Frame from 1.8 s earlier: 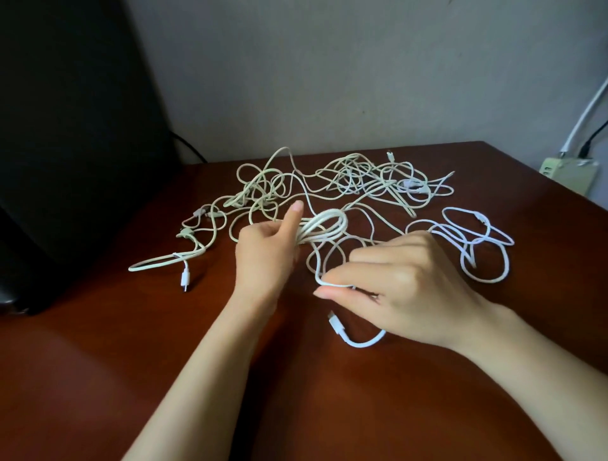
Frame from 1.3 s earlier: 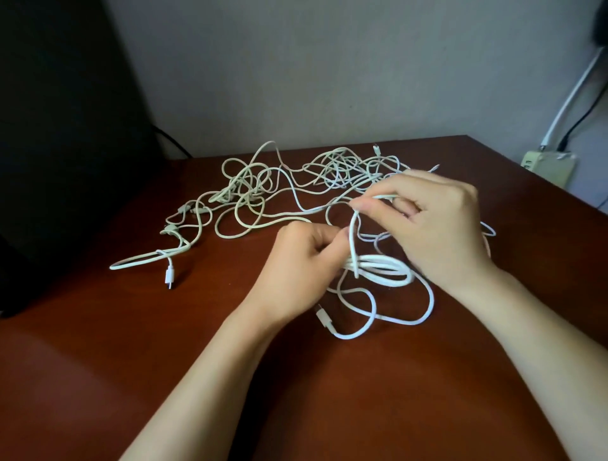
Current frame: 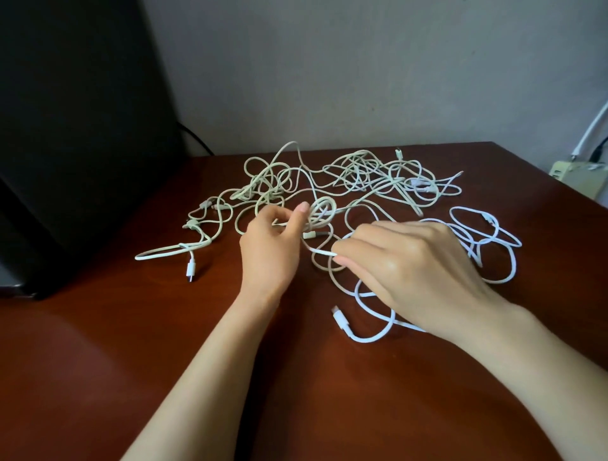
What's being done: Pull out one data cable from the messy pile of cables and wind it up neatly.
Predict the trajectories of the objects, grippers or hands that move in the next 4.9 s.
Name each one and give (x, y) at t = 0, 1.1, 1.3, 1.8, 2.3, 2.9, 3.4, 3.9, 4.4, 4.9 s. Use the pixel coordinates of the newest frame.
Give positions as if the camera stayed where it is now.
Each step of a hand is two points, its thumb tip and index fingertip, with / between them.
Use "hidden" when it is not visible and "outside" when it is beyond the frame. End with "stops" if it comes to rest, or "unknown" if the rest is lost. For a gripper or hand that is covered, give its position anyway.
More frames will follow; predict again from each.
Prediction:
white data cable: (312, 217) (382, 243) (374, 236) (330, 199) (303, 206) (385, 248) (362, 200) (333, 201) (350, 215) (376, 238)
left hand: (305, 198)/(299, 224) (382, 233)/(363, 252) (367, 211)/(353, 246) (325, 178)/(323, 212) (291, 201)/(291, 217) (374, 218)/(357, 257) (357, 188)/(340, 221) (318, 197)/(309, 216) (335, 200)/(327, 241) (366, 227)/(364, 247)
right hand: (345, 243)/(350, 253) (389, 191)/(385, 191) (399, 182)/(391, 185) (367, 216)/(354, 208) (344, 234)/(353, 242) (399, 173)/(392, 190) (372, 194)/(370, 223) (343, 234)/(339, 238) (343, 235)/(362, 239) (362, 213)/(374, 209)

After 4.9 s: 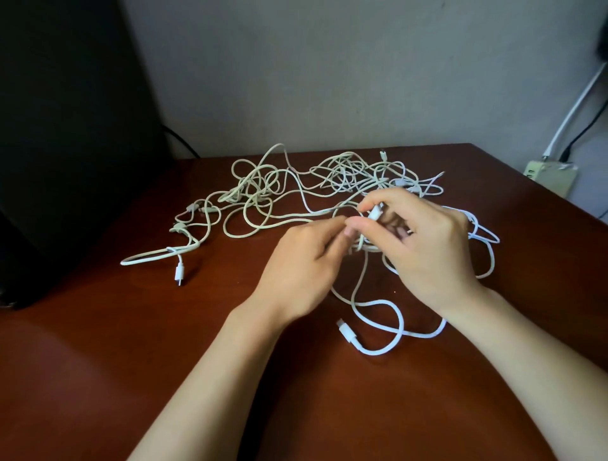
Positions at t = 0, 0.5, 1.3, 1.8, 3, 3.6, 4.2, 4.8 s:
white data cable: (364, 238) (364, 230) (335, 242) (337, 248) (340, 230) (352, 231) (344, 230) (343, 223)
left hand: (354, 227)/(352, 246) (359, 247)/(383, 214) (372, 261)/(370, 251) (363, 256)/(359, 257) (339, 200)/(350, 251) (342, 211)/(350, 247) (336, 207)/(337, 222) (329, 194)/(335, 216)
right hand: (350, 213)/(361, 209) (373, 190)/(381, 190) (350, 216)/(352, 210) (340, 239)/(345, 231) (365, 208)/(347, 194) (371, 204)/(353, 190) (354, 220)/(356, 209) (361, 213)/(372, 219)

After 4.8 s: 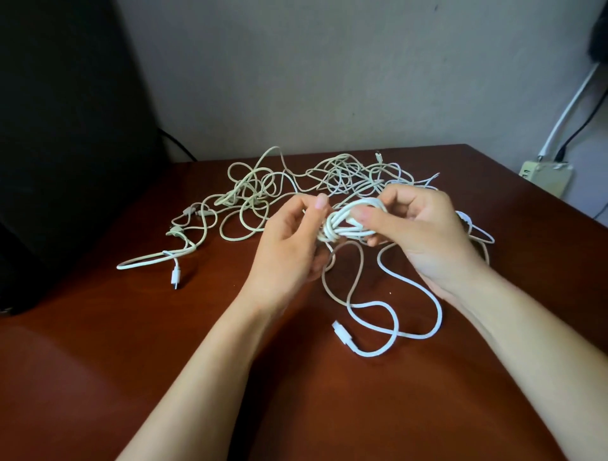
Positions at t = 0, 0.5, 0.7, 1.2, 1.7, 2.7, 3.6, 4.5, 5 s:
white data cable: (337, 225) (343, 219) (345, 218) (361, 217) (347, 217) (344, 234) (342, 257) (355, 223) (348, 222)
left hand: (323, 197)/(329, 218) (355, 227)/(346, 209) (355, 223)/(361, 213) (362, 223)/(382, 211) (339, 201)/(331, 251) (338, 215)/(359, 185) (372, 253)/(358, 212) (343, 230)/(348, 224) (341, 230)/(344, 220)
right hand: (354, 215)/(365, 221) (361, 205)/(366, 215) (377, 187)/(369, 202) (373, 185)/(362, 183) (366, 189)/(358, 183) (351, 218)/(371, 234) (354, 212)/(373, 230) (375, 194)/(361, 196) (366, 198)/(364, 183)

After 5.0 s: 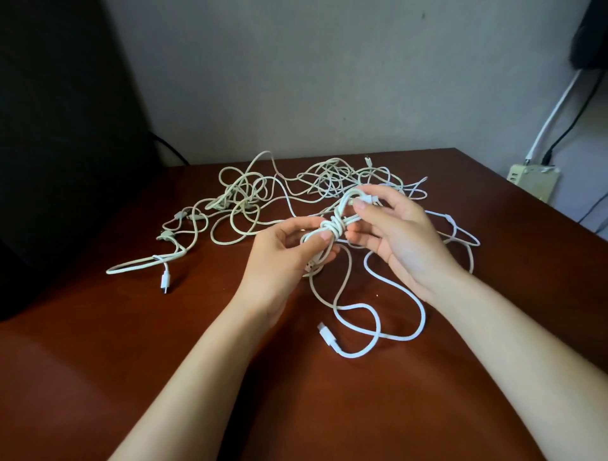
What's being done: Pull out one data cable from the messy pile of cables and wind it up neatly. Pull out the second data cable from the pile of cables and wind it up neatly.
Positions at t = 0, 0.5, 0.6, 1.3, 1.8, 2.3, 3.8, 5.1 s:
white data cable: (334, 226) (304, 220) (279, 220) (97, 271) (98, 273) (88, 290) stops
white data cable: (158, 259) (158, 259) (158, 259) (158, 259) (186, 278) (276, 253) (306, 235) (256, 178)
left hand: (327, 234)/(331, 224) (293, 220)/(293, 209) (264, 223)/(267, 211) (70, 276)/(78, 280) (81, 277)/(83, 265) (245, 241)/(257, 233) (182, 232)/(187, 228) (232, 254)/(207, 218)
right hand: (351, 202)/(350, 188) (319, 199)/(311, 179) (292, 204)/(286, 182) (135, 283)/(133, 249) (198, 273)/(183, 282) (282, 244)/(264, 245) (336, 228)/(333, 213) (256, 156)/(254, 164)

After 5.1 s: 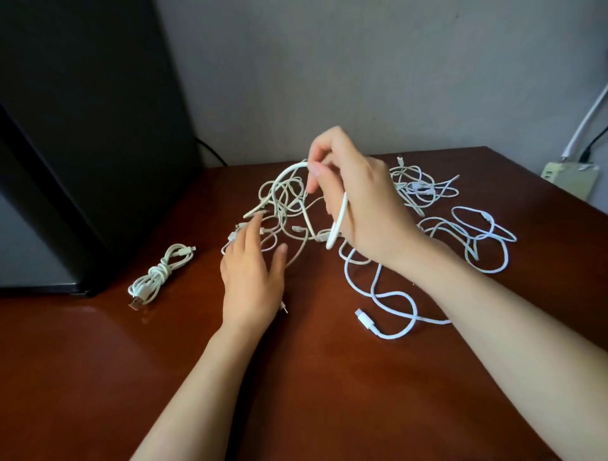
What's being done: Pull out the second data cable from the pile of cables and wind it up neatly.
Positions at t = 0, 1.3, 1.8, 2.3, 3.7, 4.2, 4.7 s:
white data cable: (309, 176) (321, 261) (354, 210) (408, 185) (353, 246) (431, 143) (430, 87)
left hand: (281, 244)/(258, 212) (320, 244)/(322, 228) (334, 254)/(339, 236) (302, 240)/(301, 234) (309, 257)/(270, 211) (327, 267)/(302, 230) (375, 280)/(320, 213)
right hand: (314, 157)/(313, 164) (330, 240)/(327, 233) unknown

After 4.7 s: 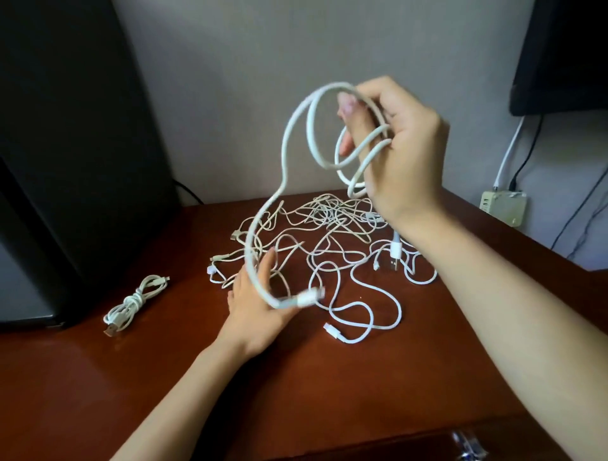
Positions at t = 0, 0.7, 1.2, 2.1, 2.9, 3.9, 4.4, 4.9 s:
white data cable: (328, 147) (331, 161) (315, 169) (324, 261) (322, 247) (332, 246) (306, 250) (310, 251)
tangled pile of white cables: (328, 228) (326, 221) (310, 210) (310, 217) stops
left hand: (320, 292)/(277, 240) (355, 267)/(343, 245) (334, 248)/(328, 222) (274, 244)/(289, 255) (366, 297)/(347, 302) (290, 242)/(306, 250) (241, 240)/(254, 243) (243, 221)/(250, 235)
right hand: (348, 88)/(338, 116) (339, 130)/(335, 145) (322, 144)/(320, 156) (331, 250)/(323, 229) (336, 255)/(341, 228) (323, 237)/(329, 218) (324, 255)/(316, 247) (317, 265)/(311, 229)

